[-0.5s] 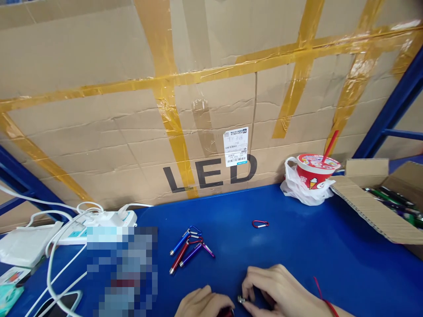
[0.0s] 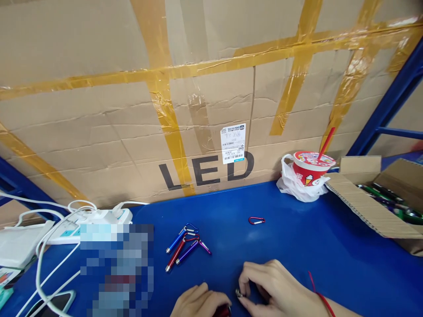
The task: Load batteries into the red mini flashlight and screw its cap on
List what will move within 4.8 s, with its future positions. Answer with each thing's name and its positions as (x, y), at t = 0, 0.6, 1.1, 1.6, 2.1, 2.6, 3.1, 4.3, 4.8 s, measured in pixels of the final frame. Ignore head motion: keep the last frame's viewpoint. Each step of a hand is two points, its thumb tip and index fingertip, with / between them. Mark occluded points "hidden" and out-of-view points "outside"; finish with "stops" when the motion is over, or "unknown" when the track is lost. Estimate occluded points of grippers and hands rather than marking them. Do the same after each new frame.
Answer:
red mini flashlight body: hidden (222, 312) (222, 314) (221, 313) (223, 313) (222, 315) (221, 315) (223, 316) (220, 303)
small silver flashlight cap: (239, 293) (239, 294) (239, 298) (242, 301) (242, 297) (241, 301) (238, 293) (236, 297) (230, 298)
right hand: (244, 296)/(245, 300) (243, 299)/(246, 301) (239, 304)/(245, 305) (238, 312)/(245, 304) (238, 310)/(245, 302) (240, 313)/(247, 303) (239, 300)/(242, 301) (240, 300)/(242, 304) (233, 298)/(233, 305)

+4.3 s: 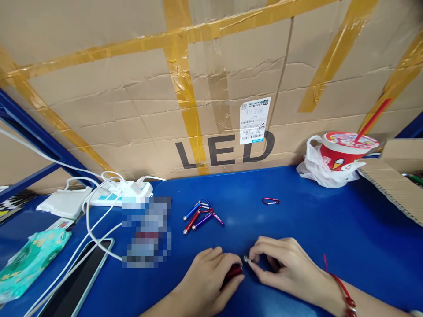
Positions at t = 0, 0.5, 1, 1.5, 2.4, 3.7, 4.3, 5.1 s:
red mini flashlight body: (233, 271) (231, 262) (236, 272) (237, 273) (232, 259) (235, 263) (231, 258) (231, 259)
small silver flashlight cap: (247, 260) (241, 259) (244, 272) (243, 272) (241, 259) (241, 262) (239, 258) (238, 259)
left hand: (242, 273)/(243, 269) (237, 263)/(239, 260) (242, 274)/(244, 272) (240, 274)/(243, 269) (235, 260)/(241, 259) (238, 263)/(242, 262) (234, 259)/(239, 257) (235, 261)/(239, 259)
right hand: (250, 262)/(251, 265) (244, 259)/(243, 265) (242, 272)/(247, 274) (241, 272)/(247, 277) (249, 258)/(243, 257) (240, 259)/(246, 269) (239, 260)/(242, 261) (242, 262)/(240, 259)

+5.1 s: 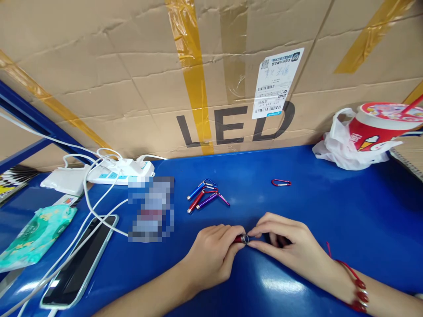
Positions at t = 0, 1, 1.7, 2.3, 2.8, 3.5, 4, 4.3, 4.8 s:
red mini flashlight body: (238, 239) (239, 243) (241, 244) (241, 245) (241, 247) (239, 237) (241, 242) (242, 244) (244, 243)
small silver flashlight cap: (246, 239) (248, 243) (249, 245) (248, 246) (247, 247) (246, 237) (248, 242) stops
left hand: (242, 241)/(247, 238) (246, 245)/(247, 244) (246, 246)/(247, 244) (246, 247)/(246, 248) (247, 248)/(243, 251) (244, 238)/(246, 238) (248, 242)/(247, 242) (246, 245)/(248, 247) (243, 245)/(253, 235)
right hand: (251, 242)/(248, 238) (254, 247)/(249, 245) (254, 250)/(250, 244) (251, 246)/(248, 249) (247, 243)/(251, 253) (247, 245)/(250, 241) (251, 241)/(250, 242) (250, 242)/(252, 247) (249, 240)/(252, 250)

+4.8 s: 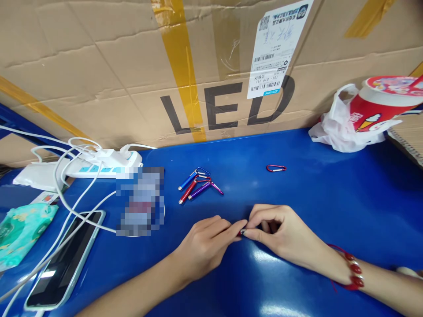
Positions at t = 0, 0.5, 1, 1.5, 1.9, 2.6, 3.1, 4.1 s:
red mini flashlight body: (237, 233) (234, 233) (235, 236) (238, 246) (238, 240) (238, 232) (239, 233) (240, 230)
small silver flashlight cap: (243, 232) (240, 231) (243, 237) (247, 248) (245, 239) (247, 231) (244, 232) (244, 228)
left hand: (236, 235)/(247, 224) (235, 233)/(244, 230) (238, 239)/(242, 233) (240, 247)/(246, 241) (241, 244)/(246, 237) (235, 234)/(244, 233) (233, 232)/(239, 241) (233, 230)/(248, 223)
right hand: (242, 230)/(246, 239) (239, 231)/(245, 237) (249, 241)/(246, 234) (258, 247)/(250, 250) (247, 240)/(248, 243) (250, 232)/(249, 233) (243, 229)/(246, 236) (242, 225)/(250, 239)

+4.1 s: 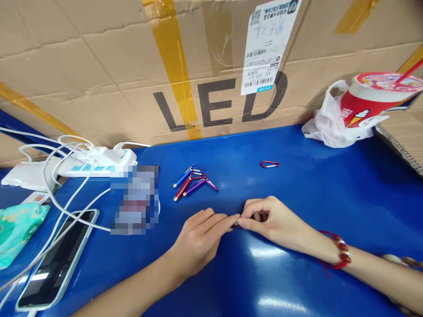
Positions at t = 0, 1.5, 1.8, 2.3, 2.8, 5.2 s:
red mini flashlight body: (233, 225) (225, 215) (228, 195) (230, 197) (229, 197) hidden
small silver flashlight cap: (237, 223) (236, 216) (234, 193) (234, 195) (235, 195) (245, 210)
left hand: (227, 225)/(241, 217) (231, 214)/(238, 218) (228, 195)/(237, 198) stops
right hand: (235, 220)/(243, 233) (244, 214)/(236, 216) (231, 191)/(236, 194) (228, 191)/(240, 204) (228, 195)/(243, 207) (245, 210)/(262, 223)

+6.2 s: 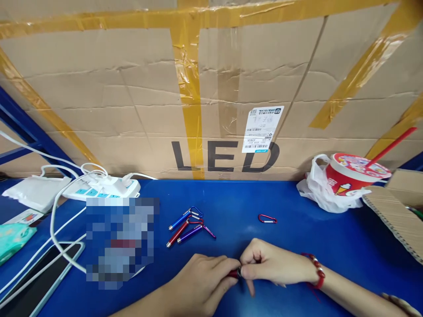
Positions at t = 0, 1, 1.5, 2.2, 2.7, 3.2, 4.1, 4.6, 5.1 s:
red mini flashlight body: (233, 274) (233, 274) (232, 272) (234, 274) (229, 265) (230, 273) (229, 264) (225, 254) (225, 262)
small silver flashlight cap: (239, 272) (240, 271) (237, 270) (242, 272) (237, 264) (236, 271) (233, 262) (229, 252) (231, 262)
left hand: (233, 278)/(241, 278) (233, 280)/(238, 274) (231, 276)/(239, 274) (234, 278)/(238, 271) (233, 270)/(235, 265) (230, 274)/(235, 271) (229, 264)/(231, 273) (225, 256)/(230, 256) (226, 264)/(230, 265)
right hand: (236, 271)/(246, 298) (233, 276)/(243, 293) (234, 273)/(243, 291) (233, 274)/(245, 290) (234, 270)/(240, 282) (231, 279)/(245, 287) (228, 267)/(240, 284) (227, 260)/(230, 251) (229, 263)/(234, 265)

